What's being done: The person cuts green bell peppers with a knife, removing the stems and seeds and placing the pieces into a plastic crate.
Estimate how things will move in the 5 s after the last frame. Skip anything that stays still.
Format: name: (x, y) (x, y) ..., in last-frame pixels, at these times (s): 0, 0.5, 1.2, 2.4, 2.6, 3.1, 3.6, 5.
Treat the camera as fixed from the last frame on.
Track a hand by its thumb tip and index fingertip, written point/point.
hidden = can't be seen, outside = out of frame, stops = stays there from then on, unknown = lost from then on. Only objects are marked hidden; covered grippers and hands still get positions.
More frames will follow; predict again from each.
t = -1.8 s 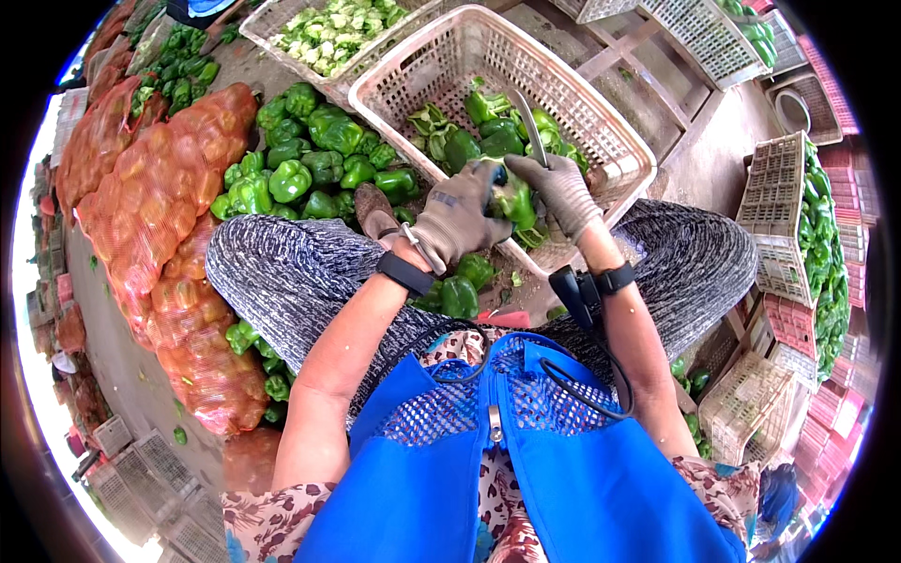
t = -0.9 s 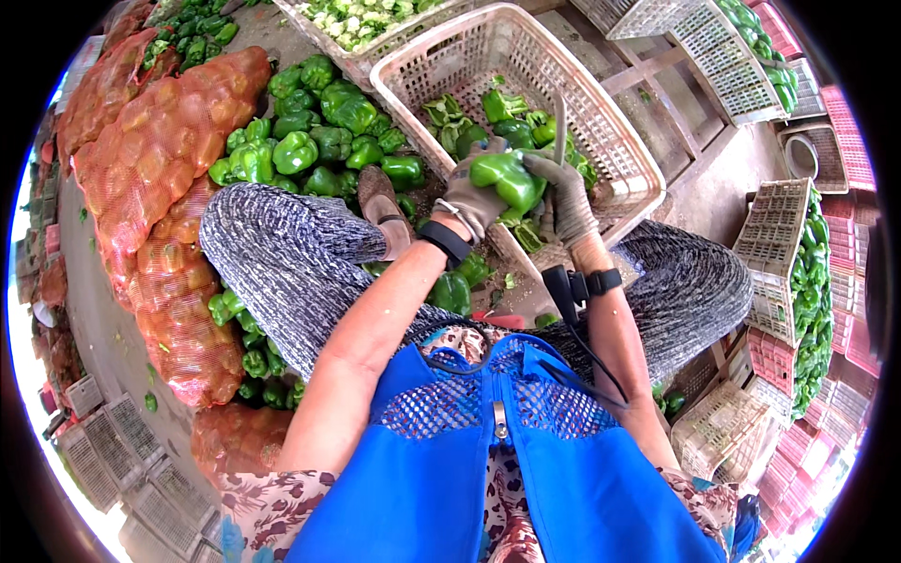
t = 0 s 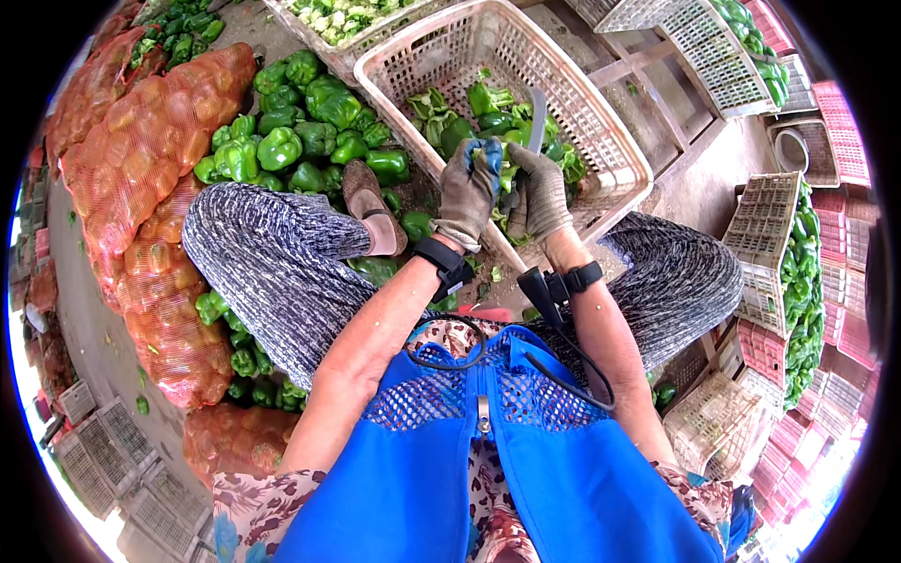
knife: (536, 127) (519, 135) (559, 156) (540, 194) (521, 153) (492, 118) (506, 157) (564, 140)
green bell pepper: (498, 158) (480, 149) (475, 130) hidden hidden hidden hidden hidden
green bell pepper: (237, 159) (237, 159) (237, 159) (238, 147) (191, 124) (451, 117) (493, 141) (519, 152)
left hand: (489, 147)/(491, 144) (473, 135)/(479, 139) (466, 102)/(472, 113) (260, 159)/(235, 156) (217, 120)/(205, 122) (470, 148)/(424, 100) (504, 179)/(450, 131) (510, 184)/(477, 132)
right hand: (515, 148)/(510, 158) (497, 159)/(503, 153) (553, 152)/(537, 165) (543, 191)/(530, 191) (525, 172)/(512, 163) (501, 178)/(517, 123) (511, 197)/(537, 156) (529, 182)/(534, 169)

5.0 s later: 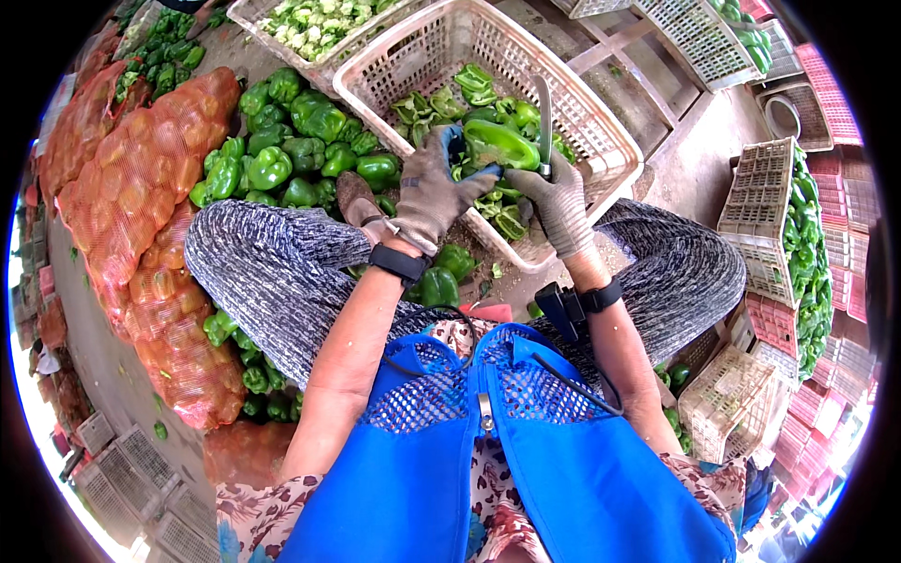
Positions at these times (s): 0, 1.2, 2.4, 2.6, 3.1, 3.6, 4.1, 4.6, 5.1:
knife: (545, 129) (493, 161) (532, 151) (541, 148) (537, 128) (545, 162) (552, 147) (547, 153) (474, 170)
green bell pepper: (498, 146) (490, 173) (500, 173) (504, 169) (496, 171) hidden hidden hidden hidden
green bell pepper: (415, 228) (415, 228) (415, 228) (415, 228) (415, 228) (415, 228) (428, 234) (438, 238) (425, 227)
left hand: (496, 179)/(458, 131) (460, 150)/(483, 157) (491, 157)/(497, 153) (496, 155)/(500, 154) (476, 142)/(489, 157) (343, 35)/(354, 27) (422, 243)/(436, 224) (431, 254)/(428, 217) (416, 250)/(413, 199)
right hand: (513, 176)/(518, 161) (500, 194)/(507, 145) (519, 178)/(518, 174) (521, 177)/(518, 171) (519, 180)/(517, 171) (560, 147)/(534, 153) (554, 152)/(533, 157) (547, 157)/(530, 163) (474, 186)/(476, 201)

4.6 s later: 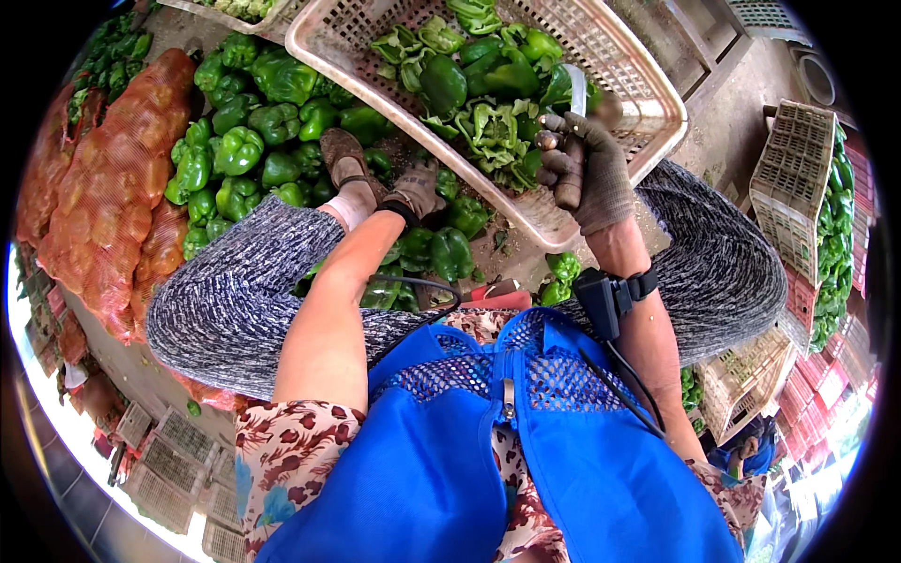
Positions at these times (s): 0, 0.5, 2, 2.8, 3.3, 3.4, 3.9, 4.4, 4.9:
knife: (576, 113) (480, 136) (568, 96) (594, 77) (577, 90) (590, 91) (620, 93) (506, 107) (511, 101)
green bell pepper: (443, 186) (420, 237) (532, 279) (524, 187) (486, 195) (494, 202) (546, 219) (462, 173) (483, 153)
left hand: (437, 204)/(430, 162) (416, 237)/(407, 172) (518, 200)/(509, 137) (468, 154)/(473, 111) (487, 146)/(464, 115) (490, 151)/(475, 120) (485, 174)/(497, 137) (496, 140)/(485, 108) (503, 145)/(473, 98)
right hand: (575, 118)/(554, 124) (482, 160)/(485, 172) (558, 100)/(547, 118) (552, 128)/(554, 102) (514, 164)/(539, 120) (529, 159)/(540, 125) (609, 133)/(583, 122) (525, 140)/(523, 150) (515, 145)/(509, 141)

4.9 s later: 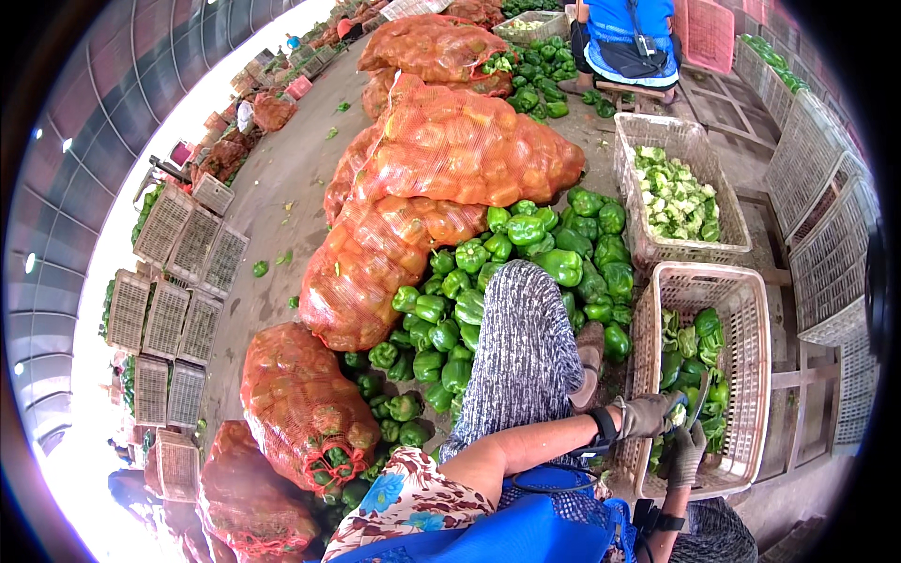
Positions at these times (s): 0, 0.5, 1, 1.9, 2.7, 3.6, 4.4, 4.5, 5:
knife: (698, 404) (721, 429) (722, 433) (721, 411) (680, 389) (654, 416) (732, 397) (734, 391) (728, 396)
green bell pepper: (676, 414) (669, 367) hidden hidden hidden hidden hidden hidden hidden
green bell pepper: (598, 450) (598, 450) (598, 450) (605, 457) (667, 368) (676, 382) (695, 375) (691, 379) (691, 387)
left hand: (666, 424)/(675, 389) (671, 374)/(666, 357) (674, 363)/(667, 371) (579, 463)/(605, 438) (648, 393)/(663, 341) (653, 397)/(672, 354) (682, 391)/(673, 360) (678, 392)/(668, 364) (681, 405)/(684, 375)
right hand: (679, 425)/(679, 422) (714, 422)/(702, 426) (735, 440)/(718, 423) (707, 417)/(702, 415) (661, 424)/(682, 404) (657, 408)/(656, 411) (700, 411)/(702, 404) (696, 412)/(706, 397) (686, 423)/(702, 397)

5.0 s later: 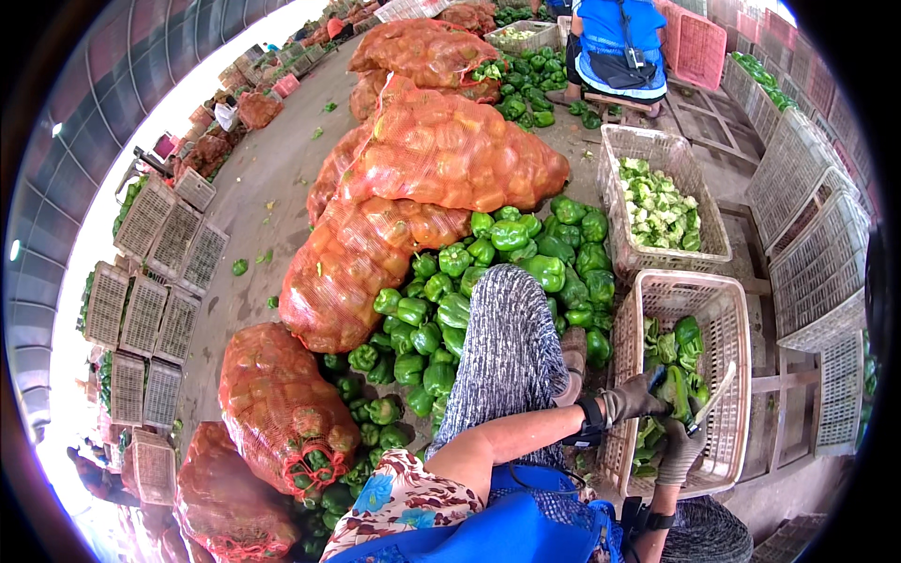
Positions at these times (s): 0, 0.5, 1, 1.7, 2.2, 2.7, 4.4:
knife: (712, 398) (715, 404) (724, 420) (729, 409) (727, 405) (731, 406) (721, 420)
green bell pepper: (676, 390) (676, 398) (670, 359) (690, 418) (686, 413) (690, 420) hidden
left hand: (666, 407)/(668, 379) (666, 400)/(663, 376) (654, 345)/(674, 347) (684, 428)/(699, 396) (691, 403)/(690, 412) (681, 404)/(689, 414) (619, 263)/(619, 267)
right hand: (671, 424)/(686, 399) (683, 432)/(685, 412) (716, 429)/(716, 425) (706, 415)/(702, 406) (691, 421)/(701, 406) (699, 427)/(705, 413) (721, 424)/(706, 416)

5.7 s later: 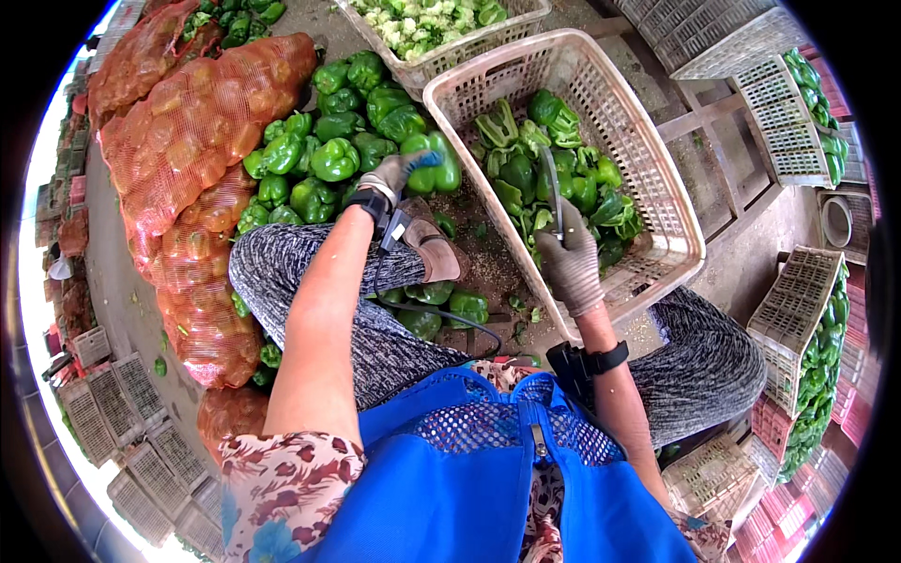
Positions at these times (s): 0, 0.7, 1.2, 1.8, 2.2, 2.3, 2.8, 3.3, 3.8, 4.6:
knife: (552, 194) (562, 209) (543, 242) (538, 222) (565, 216) (572, 214) (610, 204) (610, 220) (637, 213) (557, 213)
green bell pepper: (429, 162) (519, 248) (513, 237) (528, 236) (531, 243) (531, 240) (553, 220) (549, 235) (562, 252) (535, 240)
left hand: (436, 158)/(439, 161) (511, 273)/(498, 196) (503, 261)/(509, 226) (529, 251)/(516, 212) (498, 258)/(522, 226) (498, 255)/(521, 226) (539, 238)/(512, 204) (547, 243)/(531, 215) (534, 260)/(538, 234) (510, 205)/(540, 217)
right hand: (539, 234)/(550, 200) (567, 229)/(541, 236) (547, 282)/(577, 225) (544, 260)/(574, 213) (573, 257)/(577, 258) (579, 244)/(570, 246) (565, 240)/(586, 225) (568, 254)/(592, 235) (605, 254)/(603, 240) (559, 269)/(584, 210)

